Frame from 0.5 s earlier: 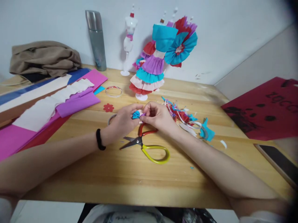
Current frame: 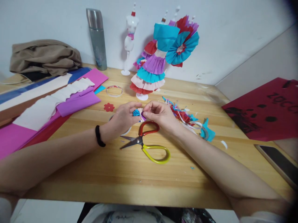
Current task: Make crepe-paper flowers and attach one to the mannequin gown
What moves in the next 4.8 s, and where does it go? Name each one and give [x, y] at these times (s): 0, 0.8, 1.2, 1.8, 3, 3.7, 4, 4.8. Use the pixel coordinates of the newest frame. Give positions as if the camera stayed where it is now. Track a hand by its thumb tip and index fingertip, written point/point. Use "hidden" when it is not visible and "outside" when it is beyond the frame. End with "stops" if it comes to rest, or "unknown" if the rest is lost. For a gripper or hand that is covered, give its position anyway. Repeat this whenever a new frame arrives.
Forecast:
left hand: [141, 118]/[143, 107] [140, 117]/[146, 107] [143, 118]/[143, 106] [141, 118]/[144, 106] [138, 114]/[139, 102] [142, 115]/[141, 105] [141, 116]/[141, 104] [144, 116]/[143, 110]
right hand: [141, 114]/[145, 113] [138, 117]/[144, 117] [139, 116]/[145, 116] [141, 110]/[147, 115] [138, 117]/[143, 111] [138, 116]/[144, 111] [140, 113]/[144, 110] [142, 115]/[143, 106]

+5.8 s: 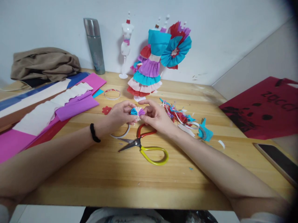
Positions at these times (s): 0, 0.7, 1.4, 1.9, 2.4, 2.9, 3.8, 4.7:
small blue and purple pleated paper rosette: [137, 111] [137, 113] [138, 115] [140, 111] [138, 113] [138, 114] [138, 112] [125, 97]
left hand: [139, 119]/[136, 109] [140, 120]/[137, 109] [138, 122]/[141, 109] [139, 116]/[140, 110] [136, 113]/[136, 115] [138, 115]/[136, 115] [136, 107]/[134, 115] [122, 94]/[123, 98]
right hand: [139, 118]/[138, 106] [138, 117]/[139, 110] [139, 111]/[141, 113] [140, 109]/[144, 112] [137, 113]/[143, 114] [138, 114]/[141, 113] [140, 109]/[142, 113] [136, 114]/[130, 112]

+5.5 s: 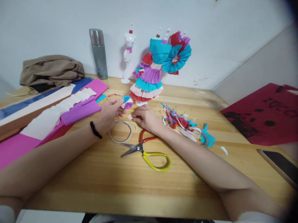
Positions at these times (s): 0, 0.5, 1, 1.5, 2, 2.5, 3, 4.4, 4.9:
small blue and purple pleated paper rosette: [127, 103] [127, 104] [135, 111] [135, 113] [135, 113] [136, 114] [135, 114] [136, 115] [136, 117]
tiny pale pink paper flower: [130, 116] [132, 118] [135, 114] [135, 114] [135, 114] [135, 115] stops
left hand: [124, 100]/[124, 105] [125, 102]/[124, 107] [132, 108]/[132, 114] [133, 109]/[134, 116] [133, 110]/[134, 116] [136, 111]/[135, 116] [138, 115]/[135, 114] [140, 117]/[135, 117] [137, 116]/[136, 117]
right hand: [133, 119]/[132, 119] [134, 118]/[137, 121] [135, 115]/[138, 117] [135, 113]/[139, 116] [135, 113]/[140, 117] [136, 114]/[140, 117] [137, 111]/[141, 117] [139, 115]/[138, 108] [137, 117]/[137, 110]

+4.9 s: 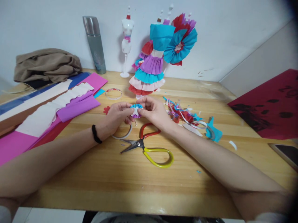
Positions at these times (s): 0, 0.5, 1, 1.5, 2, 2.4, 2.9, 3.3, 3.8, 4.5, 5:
left hand: [136, 110]/[135, 111] [139, 112]/[138, 111] [138, 113]/[136, 113] [138, 115]/[138, 112] [138, 116]/[137, 111] [137, 116]/[138, 107] [137, 113]/[137, 113] [135, 110]/[135, 111] [136, 110]/[135, 110] [140, 107]/[136, 111] [139, 112]/[137, 111]
right hand: [136, 111]/[137, 104] [137, 111]/[137, 102] [136, 113]/[135, 104] [137, 115]/[135, 104] [136, 114]/[135, 105] [136, 113]/[136, 105] [136, 110]/[137, 104] [141, 105]/[143, 107] [138, 108]/[140, 111] [143, 108]/[143, 112] [143, 108]/[144, 112]

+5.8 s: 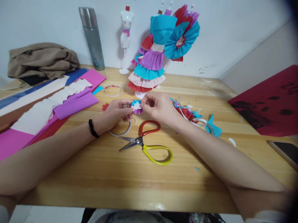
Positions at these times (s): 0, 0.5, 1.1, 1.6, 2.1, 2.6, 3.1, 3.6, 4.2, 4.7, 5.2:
left hand: [137, 112]/[136, 111] [138, 112]/[134, 113] [138, 108]/[134, 108] [138, 109]/[137, 107] [138, 110]/[136, 108] [138, 110]/[137, 108] [139, 110]/[137, 109] [138, 111]/[137, 108] [139, 112]/[137, 108] [138, 113]/[137, 109] [137, 113]/[137, 103]
right hand: [143, 105]/[144, 108] [143, 106]/[143, 108] [140, 104]/[146, 109] [139, 105]/[144, 108] [139, 104]/[143, 107] [141, 105]/[143, 106] [140, 105]/[143, 106] [138, 103]/[139, 98] [136, 109]/[136, 99] [135, 111]/[134, 101] [135, 111]/[134, 100]

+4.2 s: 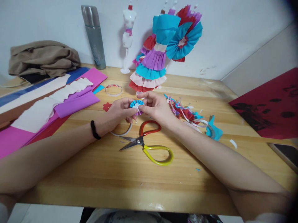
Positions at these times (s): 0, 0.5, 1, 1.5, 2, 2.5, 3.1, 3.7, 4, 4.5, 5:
left hand: [140, 111]/[138, 108] [139, 113]/[138, 109] [138, 113]/[139, 103] [137, 113]/[138, 100] [137, 113]/[139, 100] [137, 114]/[139, 101] [140, 109]/[136, 110] [139, 109]/[135, 110] [139, 110]/[137, 110] [138, 113]/[137, 113] [140, 113]/[136, 112]

